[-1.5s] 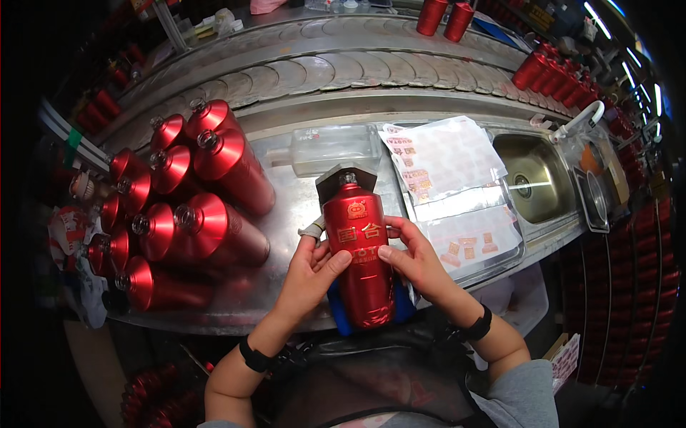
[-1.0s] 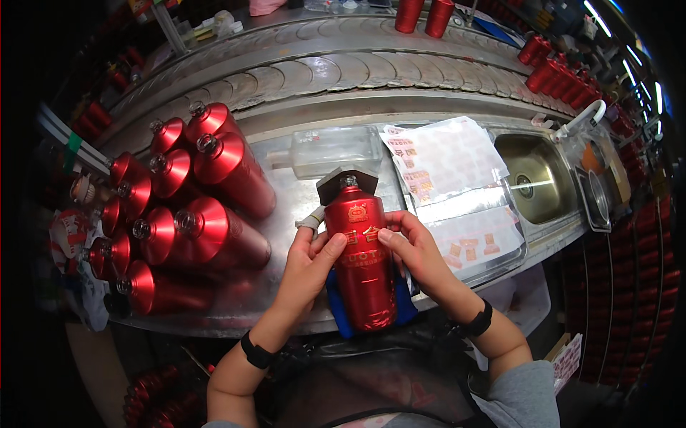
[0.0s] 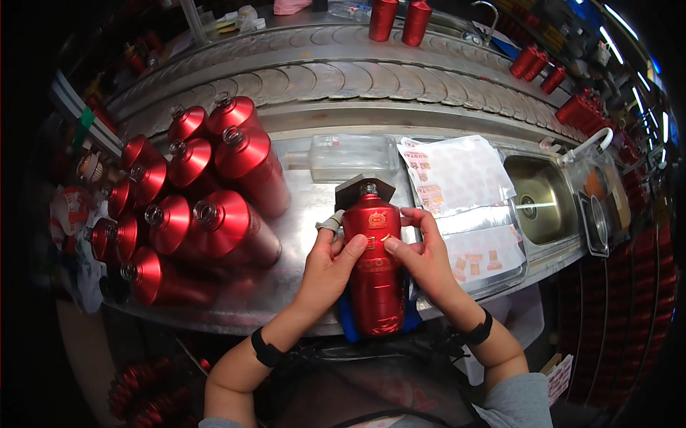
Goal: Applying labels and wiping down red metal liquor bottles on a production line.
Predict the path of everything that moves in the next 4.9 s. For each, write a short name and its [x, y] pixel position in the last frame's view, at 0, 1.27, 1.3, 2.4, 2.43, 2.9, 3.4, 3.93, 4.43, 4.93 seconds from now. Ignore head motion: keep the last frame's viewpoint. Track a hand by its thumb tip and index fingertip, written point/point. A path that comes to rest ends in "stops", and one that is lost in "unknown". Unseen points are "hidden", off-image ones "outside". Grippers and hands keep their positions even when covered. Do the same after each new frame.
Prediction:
small dark blue squeegee: hidden hidden hidden hidden hidden [434, 258] [401, 203] [386, 205] [418, 252] [424, 255]
left hand: [362, 239]/[351, 213] [371, 241]/[345, 210] [372, 241]/[345, 210] [362, 247]/[350, 219] [362, 249]/[350, 220] [364, 268]/[346, 226] [366, 269]/[345, 229] [365, 268]/[344, 227] [366, 263]/[343, 229] [384, 267]/[385, 230]
right hand: [390, 238]/[398, 218] [386, 242]/[400, 205] [386, 242]/[400, 205] [395, 234]/[405, 203] [397, 238]/[407, 207] [430, 217]/[421, 222] [395, 208]/[401, 186] [383, 225]/[380, 203] [409, 245]/[418, 237] [423, 246]/[430, 236]

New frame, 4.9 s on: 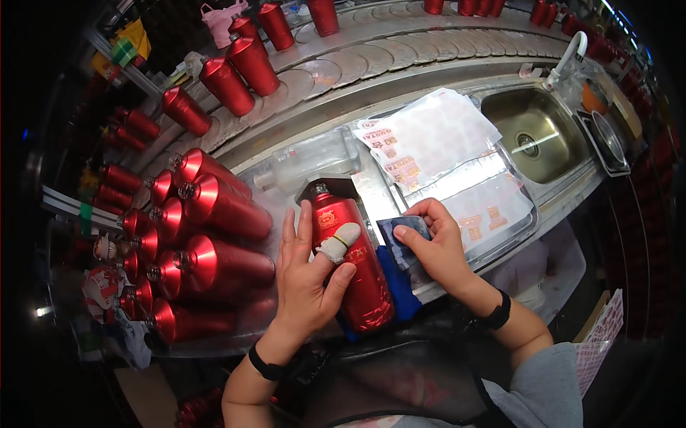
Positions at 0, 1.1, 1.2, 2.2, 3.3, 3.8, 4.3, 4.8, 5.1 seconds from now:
small dark blue squeegee: [404, 238] [397, 283] [397, 282] [397, 278] [377, 253] [397, 255] [391, 259] [385, 231] [442, 227]
left hand: [353, 264]/[343, 227] [344, 290]/[342, 261] [342, 291]/[340, 262] [355, 279]/[351, 260] [331, 297]/[320, 262] [337, 294]/[333, 272] [344, 291]/[339, 276] [331, 248]/[328, 219] [329, 256]/[310, 220]
right hand: [399, 229]/[406, 216] [374, 248]/[383, 245] [375, 249]/[383, 245] [382, 240]/[383, 243] [371, 251]/[374, 234] [392, 248]/[394, 233] [385, 252]/[387, 235] [376, 228]/[388, 209] [438, 223]/[437, 209]

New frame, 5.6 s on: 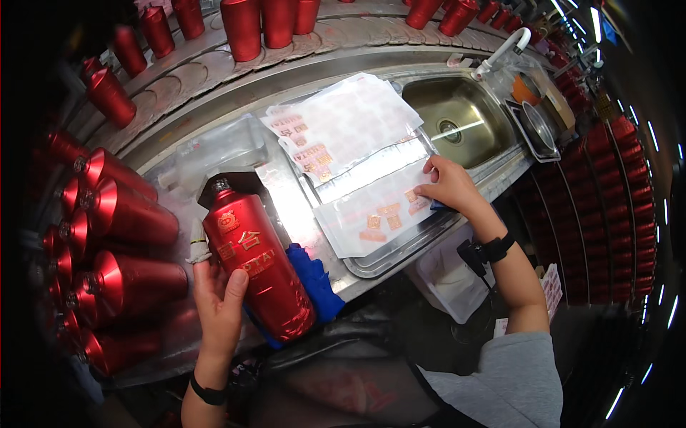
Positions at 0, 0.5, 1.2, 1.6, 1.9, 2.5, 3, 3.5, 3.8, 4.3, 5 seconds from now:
small dark blue squeegee: [439, 203] [434, 189] [409, 162] [400, 171] [358, 262] hidden hidden hidden hidden hidden hidden
small gold square decal: [416, 201] [408, 188] [381, 155] [366, 157] [315, 287] [278, 292] stops
left hand: [241, 269]/[205, 226] [240, 271]/[209, 230] [243, 268]/[220, 232] [244, 287]/[212, 242] [251, 291]/[219, 243] [272, 301]/[217, 248] [279, 308]/[219, 249] [273, 294]/[226, 246] [270, 293]/[229, 248] [272, 299]/[229, 253] [277, 304]/[224, 249]
right hand: [421, 189]/[431, 174] [409, 184]/[412, 164] [382, 147]/[388, 146] [371, 148]/[378, 147] [325, 276]/[334, 268] [284, 279]/[289, 268] [289, 307]/[306, 268] [286, 300]/[304, 267] [286, 301]/[306, 271] [289, 298]/[307, 265] [284, 305]/[306, 267]

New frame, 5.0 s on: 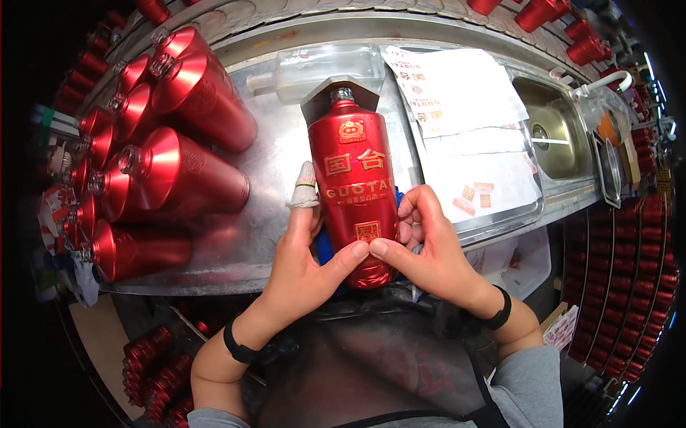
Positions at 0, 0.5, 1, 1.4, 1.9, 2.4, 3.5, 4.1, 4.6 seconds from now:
left hand: [366, 245]/[318, 168] [367, 236]/[324, 171] [370, 253]/[324, 173] [365, 240]/[324, 169] [350, 219]/[322, 168] [362, 235]/[324, 163] [355, 250]/[312, 173] [349, 250]/[311, 177] [359, 252]/[318, 172]
right hand: [372, 249]/[403, 215] [376, 228]/[403, 215] [378, 255]/[404, 215] [376, 240]/[403, 215] [372, 223]/[405, 214] [380, 231]/[405, 215] [390, 241]/[399, 222] [382, 251]/[403, 222] [380, 252]/[405, 221]

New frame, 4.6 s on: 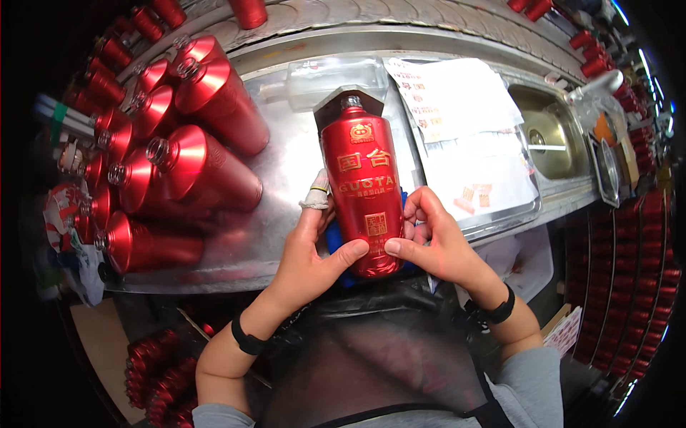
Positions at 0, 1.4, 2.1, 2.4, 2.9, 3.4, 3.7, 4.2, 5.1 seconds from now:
red bottle with gold lettering: [364, 189] [370, 186] [365, 192] [365, 192] [365, 192] [365, 192] [365, 192] [365, 192] [379, 190]
small dark blue squeegee: [433, 281] [368, 279] [430, 238] [430, 237] [430, 233] [436, 238] [437, 232] [435, 212] [445, 221]
left hand: [368, 245]/[329, 173] [355, 232]/[332, 176] [358, 263]/[347, 202] [375, 256]/[381, 220] [348, 266]/[350, 237] [386, 255]/[402, 221] [373, 250]/[388, 220] [379, 263]/[390, 234] [357, 143]/[348, 128]
right hand: [386, 245]/[409, 218] [386, 292]/[375, 282] [428, 228]/[440, 217] [427, 228]/[440, 219] [426, 220]/[440, 215] [430, 230]/[448, 222] [434, 225]/[451, 214] [424, 213]/[434, 207] [455, 208]/[455, 198]

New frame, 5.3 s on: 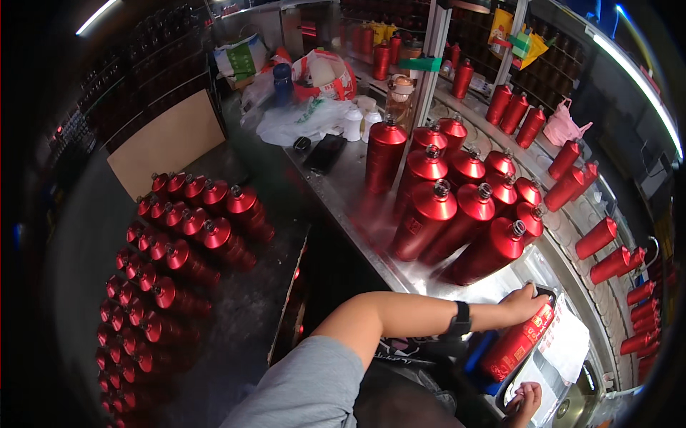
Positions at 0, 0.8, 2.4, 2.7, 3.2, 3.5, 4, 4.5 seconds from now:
red bottle with gold lettering: [517, 340] [370, 288] hidden hidden hidden hidden hidden hidden
plain red bottle: [384, 156] [384, 156] hidden hidden [393, 257] [475, 347] [503, 349] [504, 350]
small dark blue squeegee: [513, 403] hidden hidden hidden hidden hidden [493, 396] hidden
left hand: [545, 297]/[530, 293] [367, 242]/[377, 236] [346, 106]/[331, 94] [360, 118]/[343, 112] [371, 206]/[380, 204] [511, 301]/[511, 298] [531, 326]/[533, 308] [535, 336]/[527, 313]
right hand: [529, 389]/[532, 382] [462, 384]/[491, 348] [482, 384]/[506, 363] [491, 387]/[515, 369] [484, 373]/[509, 350] [450, 388]/[493, 348] [467, 398]/[522, 361] [471, 393]/[521, 364]

